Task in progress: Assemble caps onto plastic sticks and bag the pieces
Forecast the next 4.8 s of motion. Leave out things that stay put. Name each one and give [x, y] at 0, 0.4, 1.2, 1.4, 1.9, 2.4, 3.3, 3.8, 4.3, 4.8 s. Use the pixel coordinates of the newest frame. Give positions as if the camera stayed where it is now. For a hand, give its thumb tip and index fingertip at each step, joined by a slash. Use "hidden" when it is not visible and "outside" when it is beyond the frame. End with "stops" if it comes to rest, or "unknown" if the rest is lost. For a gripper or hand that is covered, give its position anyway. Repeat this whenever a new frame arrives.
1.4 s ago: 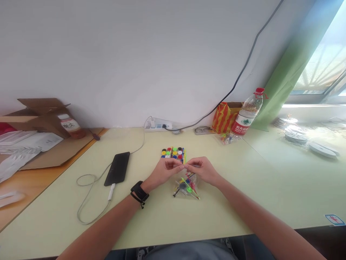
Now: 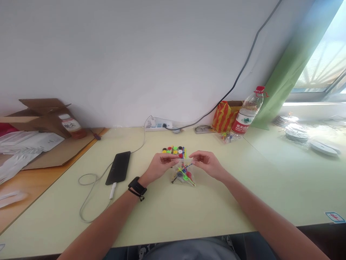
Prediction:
clear plastic bag of colorful pieces: [183, 173] [185, 179] [185, 172] [185, 171] [186, 179] [186, 181] [192, 184] [208, 174] [238, 145] [240, 146]
left hand: [179, 163]/[180, 158] [185, 166]/[185, 165] [179, 163]/[180, 160] [178, 162]/[180, 161] [183, 166]/[186, 164] [185, 169]/[183, 171] [187, 171]/[187, 173] [182, 164]/[179, 169] [182, 165]/[180, 170] [171, 158]/[173, 156]
right hand: [192, 163]/[188, 159] [187, 165]/[187, 168] [194, 161]/[190, 159] [195, 160]/[190, 160] [189, 165]/[189, 169] [189, 169]/[192, 173] [193, 173]/[195, 176] [209, 165]/[210, 169] [239, 155]/[237, 159] [231, 153]/[231, 152]

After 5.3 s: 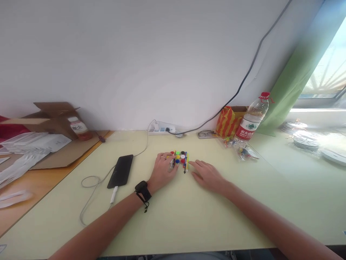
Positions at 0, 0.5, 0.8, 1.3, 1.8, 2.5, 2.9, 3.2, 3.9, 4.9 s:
blue round cap: [177, 162] [179, 164] [180, 165] [182, 167] [187, 173] [195, 181] stops
blue plastic arrow stick: [185, 162] [185, 162] [185, 162] [187, 160] [190, 156] [190, 155] [190, 155] [193, 158] [192, 165] [196, 178]
black plastic arrow stick: [185, 167] [185, 167] [185, 167] [188, 167] [192, 165] [196, 162] [196, 161] [198, 160] stops
yellow plastic arrow stick: [188, 162] [188, 162] [188, 162] [190, 158] [192, 157] [195, 157] [196, 156] [197, 156] [202, 157] [202, 157]
left hand: [177, 165]/[178, 158] [180, 171]/[183, 161] [181, 173]/[183, 163] [183, 176]/[186, 171] [185, 184]/[192, 179] [187, 200]/[198, 185] [188, 198]/[198, 184] [186, 193]/[195, 180] [182, 173]/[187, 161] [189, 189]/[197, 182]
right hand: [194, 174]/[189, 166] [194, 177]/[187, 169] [194, 177]/[189, 167] [191, 179]/[186, 168] [193, 176]/[188, 165] [197, 171]/[192, 163] [196, 170]/[192, 165] [198, 170]/[195, 165] [203, 165]/[202, 166] [202, 180]/[201, 180]

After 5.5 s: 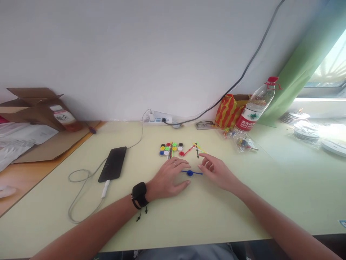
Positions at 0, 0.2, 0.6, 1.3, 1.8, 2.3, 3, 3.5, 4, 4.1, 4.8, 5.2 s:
red plastic arrow stick: [190, 149] [190, 149] [190, 149] [190, 149] [187, 154] [192, 146] [179, 153] [171, 150] [167, 153] [167, 155] [177, 174] [186, 174]
left hand: [188, 183]/[193, 170] [183, 171]/[187, 161] [175, 161]/[181, 155] [178, 163]/[186, 155] [178, 162]/[184, 155] [176, 160]/[183, 156] [175, 156]/[176, 159] [173, 153]/[174, 158] [169, 156]/[166, 162] [166, 156]/[163, 162] [171, 174]/[170, 178] [181, 175]/[181, 181]
right hand: [200, 166]/[198, 157] [203, 170]/[214, 190] [207, 155]/[211, 168] [211, 156]/[214, 168] [192, 151]/[190, 153] [200, 143]/[197, 145] [184, 157]/[184, 158] [204, 140]/[203, 144] [205, 143]/[207, 148] [206, 143]/[207, 148] [205, 145]/[212, 151] [201, 153]/[203, 156]

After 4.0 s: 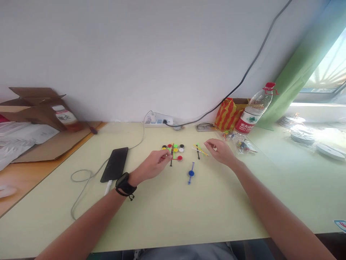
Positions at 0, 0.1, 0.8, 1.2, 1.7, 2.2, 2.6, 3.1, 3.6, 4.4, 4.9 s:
blue round cap: [191, 173] [191, 173] [191, 173] [191, 173] [214, 167] [223, 162] [230, 158] stops
blue plastic arrow stick: [191, 173] [191, 173] [191, 173] [191, 173] [213, 167] [223, 162] [231, 158] stops
red round cap: [180, 158] [180, 158] [180, 158] [180, 158] [180, 158] [182, 159] [187, 169] [187, 169] [191, 171] stops
red plastic arrow stick: [169, 154] [169, 155] [179, 174] [187, 174] [191, 174] [186, 164] [187, 167] [187, 167] [194, 169] [191, 170] [191, 170]
left hand: [171, 156]/[168, 163] [168, 157]/[165, 163] [173, 174]/[171, 179] [183, 175]/[182, 181] [185, 175]/[188, 176] [181, 164]/[184, 166] [183, 169]/[187, 170] [181, 168]/[186, 165] [186, 177]/[193, 175] [184, 170]/[187, 160] [175, 158]/[180, 154]
right hand: [206, 144]/[208, 150] [206, 145]/[208, 149] [206, 146]/[213, 153] [203, 154]/[204, 158] [216, 168]/[219, 168] [203, 161]/[201, 160] [195, 169]/[197, 175] [193, 168]/[194, 168] [197, 171]/[199, 170] [207, 161]/[224, 176] [206, 159]/[206, 162]

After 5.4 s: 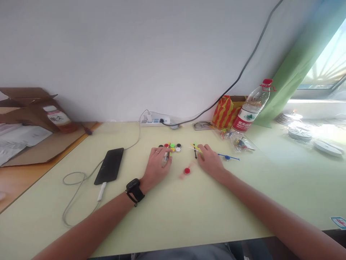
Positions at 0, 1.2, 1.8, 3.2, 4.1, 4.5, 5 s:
white round cap: [178, 149] [176, 156] [176, 154] [183, 157] [184, 159] [183, 157] [180, 152]
white plastic arrow stick: [195, 148] [196, 144] [196, 147] [187, 157] [184, 162] [183, 158] [181, 153]
left hand: [170, 157]/[174, 153] [174, 157]/[176, 157] [174, 155]/[176, 155] [185, 163]/[186, 156] [184, 161]/[186, 159] [182, 159]/[183, 154] [179, 155]/[180, 151]
right hand: [201, 155]/[198, 150] [201, 149]/[201, 150] [199, 148]/[201, 151] [192, 158]/[190, 160] [192, 156]/[190, 150] [193, 158]/[190, 144] [193, 158]/[192, 161]

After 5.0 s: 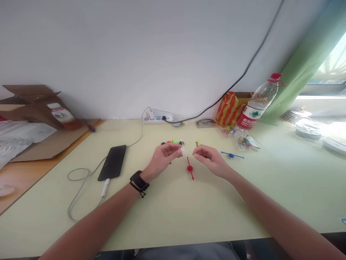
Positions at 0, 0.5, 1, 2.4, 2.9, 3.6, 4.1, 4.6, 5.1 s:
white round cap: [182, 149] [183, 150] [180, 147] [181, 150] [182, 153] [180, 157] [177, 154] [176, 149] [184, 157]
white plastic arrow stick: [183, 150] [184, 151] [181, 147] [182, 151] [184, 155] [182, 160] [178, 154] [178, 151] [185, 157]
left hand: [182, 153]/[182, 148] [183, 154]/[182, 150] [179, 149]/[178, 146] [179, 151]/[180, 148] [182, 154]/[182, 152] [181, 157]/[178, 158] [179, 154]/[177, 156] [175, 148]/[174, 150] [184, 160]/[180, 161]
right hand: [195, 155]/[195, 159] [201, 147]/[210, 167] [193, 170]/[189, 173] [197, 155]/[193, 150] [196, 154]/[209, 168] [203, 146]/[207, 162] [202, 146]/[207, 162] [191, 167]/[192, 169] [197, 158]/[195, 158]

